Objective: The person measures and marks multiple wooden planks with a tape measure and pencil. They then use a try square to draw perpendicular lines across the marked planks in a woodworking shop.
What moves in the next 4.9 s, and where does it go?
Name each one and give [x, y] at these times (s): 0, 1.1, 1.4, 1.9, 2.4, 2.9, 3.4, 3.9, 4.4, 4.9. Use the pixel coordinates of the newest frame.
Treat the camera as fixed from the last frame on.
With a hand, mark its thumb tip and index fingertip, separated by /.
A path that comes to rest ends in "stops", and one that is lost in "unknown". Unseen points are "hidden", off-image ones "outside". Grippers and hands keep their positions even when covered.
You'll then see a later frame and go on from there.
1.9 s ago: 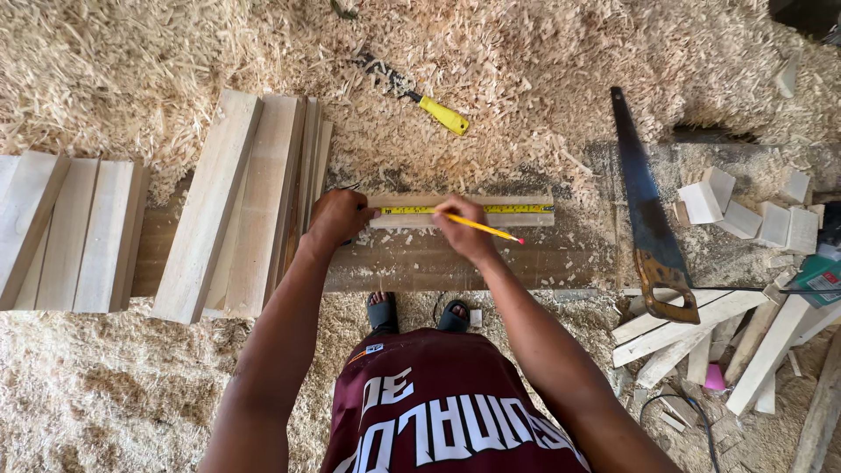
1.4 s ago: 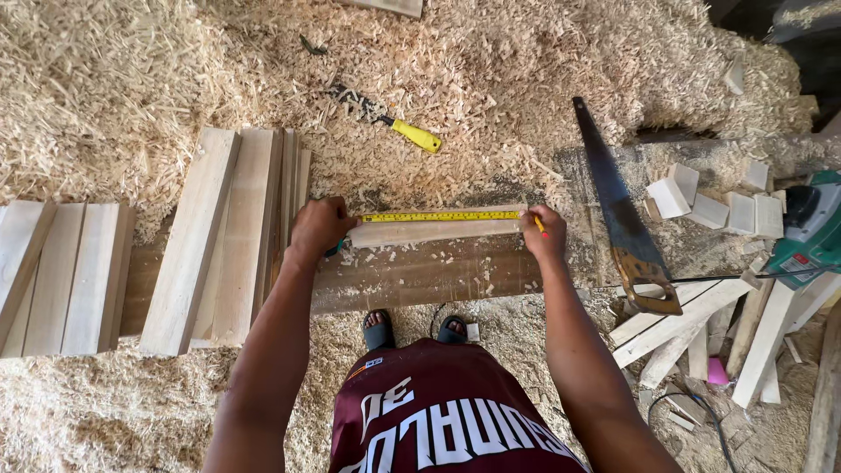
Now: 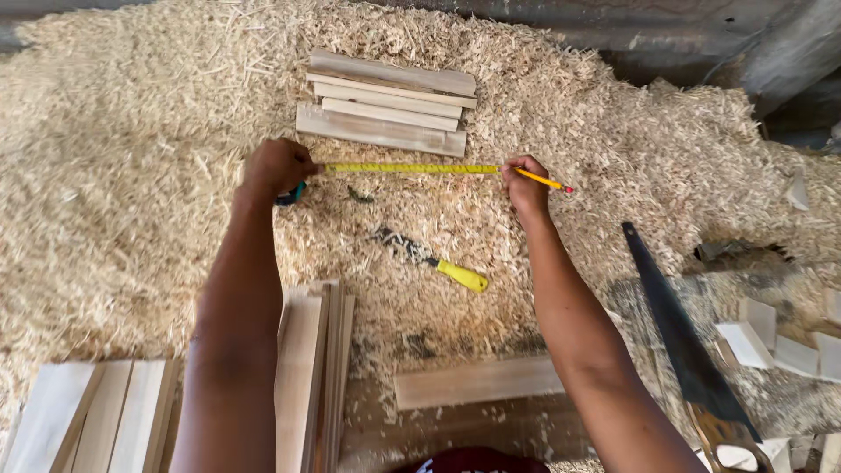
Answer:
tape measure with yellow blade: [394, 168] [382, 139] [379, 139] [373, 140] [398, 170] [444, 251] [455, 309] [468, 340] [466, 346] [461, 344]
yellow pencil: [543, 180] [492, 158] [486, 156] [480, 149] [528, 166] [589, 247] [592, 308] [597, 336] [591, 347] [516, 372]
pale wooden plank: [380, 130] [382, 144] [381, 141] [378, 142] [406, 182] [456, 268] [469, 327] [484, 356] stops
left hand: [330, 169]/[315, 167] [321, 130]/[297, 122] [320, 130]/[304, 123] [312, 134]/[290, 128] [322, 170]/[294, 163] [366, 258]/[344, 254] [384, 311]/[360, 305] [398, 349]/[380, 338] stops
right hand: [499, 155]/[499, 155] [468, 141]/[471, 143] [466, 144]/[469, 146] [468, 148]/[472, 149] [512, 169]/[516, 171] [558, 240]/[565, 240] [568, 299]/[573, 297] [572, 323]/[577, 322] [572, 326]/[576, 326] [463, 345]/[466, 349]

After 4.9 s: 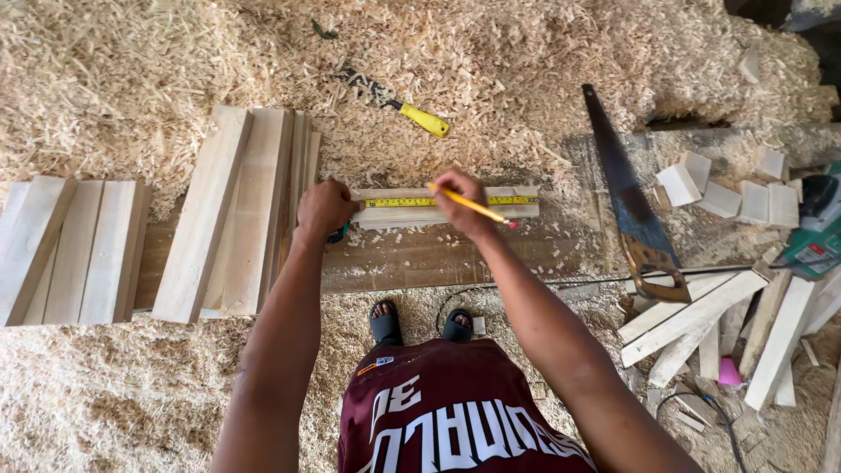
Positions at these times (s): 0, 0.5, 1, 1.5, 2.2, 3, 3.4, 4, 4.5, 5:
tape measure with yellow blade: [427, 202] [422, 203] [417, 204] [416, 203] [415, 204] [425, 201] [428, 201] [430, 199] [418, 140] [375, 38]
yellow pencil: [473, 206] [449, 217] [449, 218] [448, 215] [450, 214] [529, 196] [539, 200] [546, 196] [560, 149] [509, 48]
left hand: [366, 207]/[351, 200] [368, 210]/[352, 205] [367, 210]/[352, 204] [366, 210]/[351, 204] [366, 212]/[351, 205] [369, 209]/[352, 203] [368, 208]/[352, 204] [366, 207]/[353, 204] [353, 140]/[338, 144] [307, 39]/[287, 37]
right hand: [425, 181]/[428, 186] [406, 211]/[414, 213] [408, 210]/[415, 213] [407, 207]/[416, 214] [407, 206]/[415, 212] [524, 177]/[537, 172] [521, 180]/[529, 191] [520, 191]/[534, 190] [523, 134]/[529, 134] [483, 28]/[488, 29]

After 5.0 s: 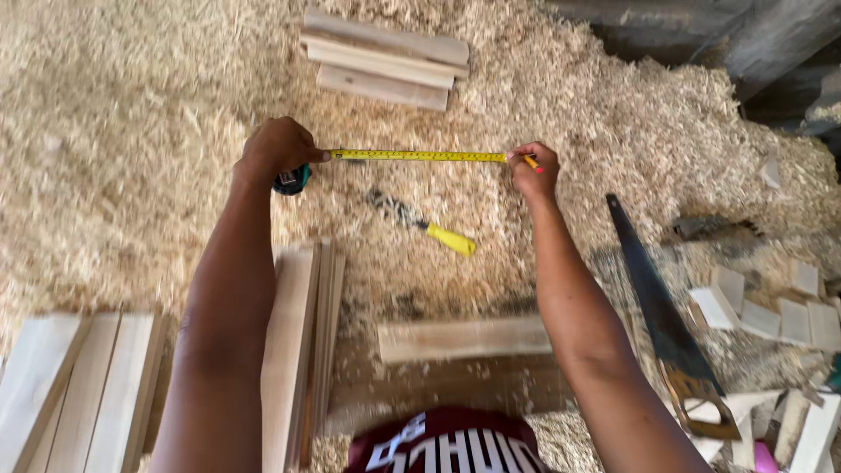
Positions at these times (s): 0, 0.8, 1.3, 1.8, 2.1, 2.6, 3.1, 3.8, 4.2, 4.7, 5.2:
tape measure with yellow blade: [399, 155] [383, 102] [383, 98] [387, 121] [411, 168] [442, 249] [450, 298] [458, 310] [457, 315] [459, 310] [465, 313]
yellow pencil: [532, 163] [462, 117] [460, 113] [470, 125] [513, 170] [556, 260] [562, 309] [562, 328] [548, 339] [474, 343] [459, 351]
short wooden plank with a knot: [382, 88] [386, 92] [384, 95] [393, 121] [422, 178] [463, 270] [473, 318] [477, 330] stops
left hand: [333, 160]/[313, 156] [341, 97]/[315, 85] [339, 90]/[322, 92] [338, 120]/[325, 123] [357, 177]/[348, 168] [382, 258]/[383, 249] [386, 307]/[389, 299] [399, 320]/[395, 312] [402, 322]/[396, 316] [402, 321]/[396, 319] [400, 319]/[402, 321]
right hand: [506, 144]/[511, 145] [447, 104]/[453, 106] [447, 102]/[454, 110] [465, 120]/[469, 121] [498, 160]/[504, 163] [537, 238]/[543, 239] [540, 284]/[546, 283] [543, 299]/[548, 298] [551, 297]/[554, 297] [425, 329]/[424, 326] [417, 338]/[422, 335]

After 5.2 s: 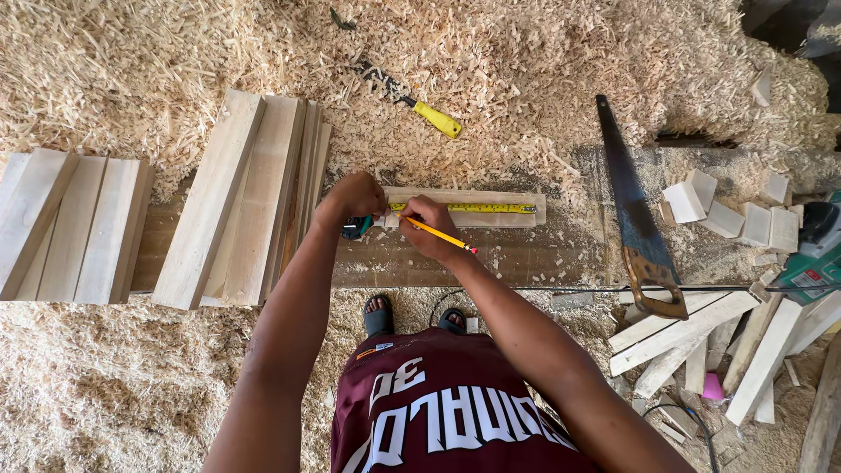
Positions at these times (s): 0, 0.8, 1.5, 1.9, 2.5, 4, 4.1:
tape measure with yellow blade: [449, 206] [449, 209] [447, 208] [448, 208] [432, 207] outside outside
yellow pencil: [440, 234] [440, 235] [439, 232] [440, 230] [511, 220] [574, 14] [564, 2]
left hand: [386, 208]/[388, 210] [379, 212]/[388, 212] [379, 213]/[387, 213] [382, 210]/[387, 212] [389, 211]/[387, 211] outside outside
right hand: [400, 219]/[406, 217] [401, 220]/[407, 220] [401, 220]/[407, 220] [402, 218]/[408, 218] [518, 189]/[523, 177] outside outside

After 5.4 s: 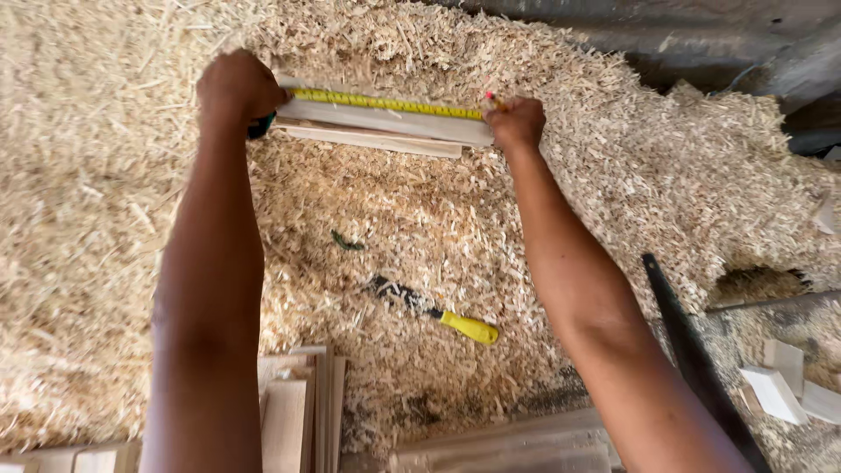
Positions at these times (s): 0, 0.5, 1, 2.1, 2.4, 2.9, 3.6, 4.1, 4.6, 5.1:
tape measure with yellow blade: [374, 102] [424, 215] [462, 319] [475, 388] [470, 389] [473, 395] [489, 400] [489, 398] [491, 398] [482, 395]
yellow pencil: [497, 101] [558, 206] [614, 328] [610, 399] [595, 440] [502, 444] [497, 455] [498, 457] [501, 453] [538, 438]
wide pale wooden plank: [384, 112] [438, 235] [480, 350] [491, 420] [496, 440] stops
left hand: [298, 95]/[269, 90] [330, 218]/[315, 219] [362, 327]/[349, 326] [378, 410]/[371, 403] [381, 410]/[377, 404] [387, 417]/[381, 410] stops
right hand: [485, 109]/[491, 110] [532, 204]/[541, 200] [577, 312]/[585, 306] [584, 374]/[589, 367] [590, 384]/[589, 376] [447, 428]/[451, 429] [447, 430]/[456, 431] [448, 432]/[457, 435] [448, 432]/[459, 436] [496, 386]/[490, 376]

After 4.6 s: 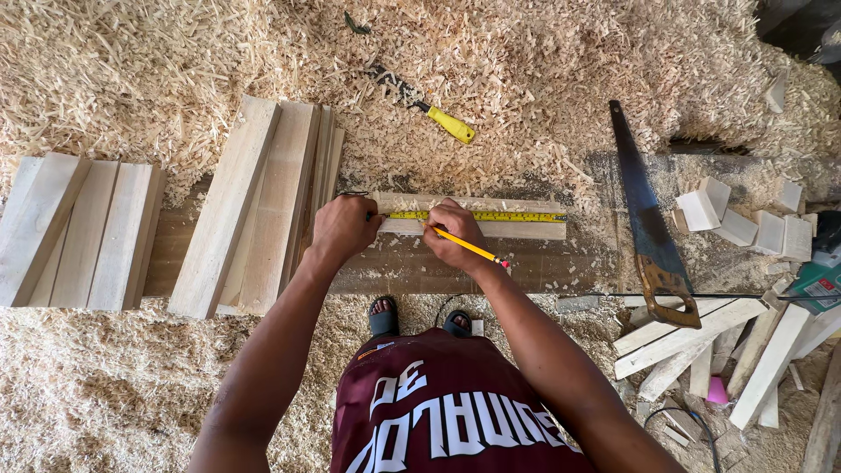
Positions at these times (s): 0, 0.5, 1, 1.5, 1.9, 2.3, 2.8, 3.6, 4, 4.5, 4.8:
tape measure with yellow blade: [467, 215] [460, 212] [435, 211] [436, 195] [438, 152] [429, 85] outside outside stops
yellow pencil: [469, 246] [502, 242] [518, 247] [519, 224] [542, 191] [541, 124] [523, 5] outside outside outside outside
left hand: [380, 218]/[374, 219] [379, 216]/[372, 216] [383, 215]/[365, 207] [382, 199]/[368, 194] [364, 146]/[353, 145] [350, 78]/[338, 76] outside outside outside outside outside
right hand: [426, 227]/[435, 228] [472, 195]/[468, 188] [502, 209]/[508, 210] [503, 195]/[509, 195] [520, 164]/[526, 162] [522, 95]/[529, 95] outside outside outside outside outside

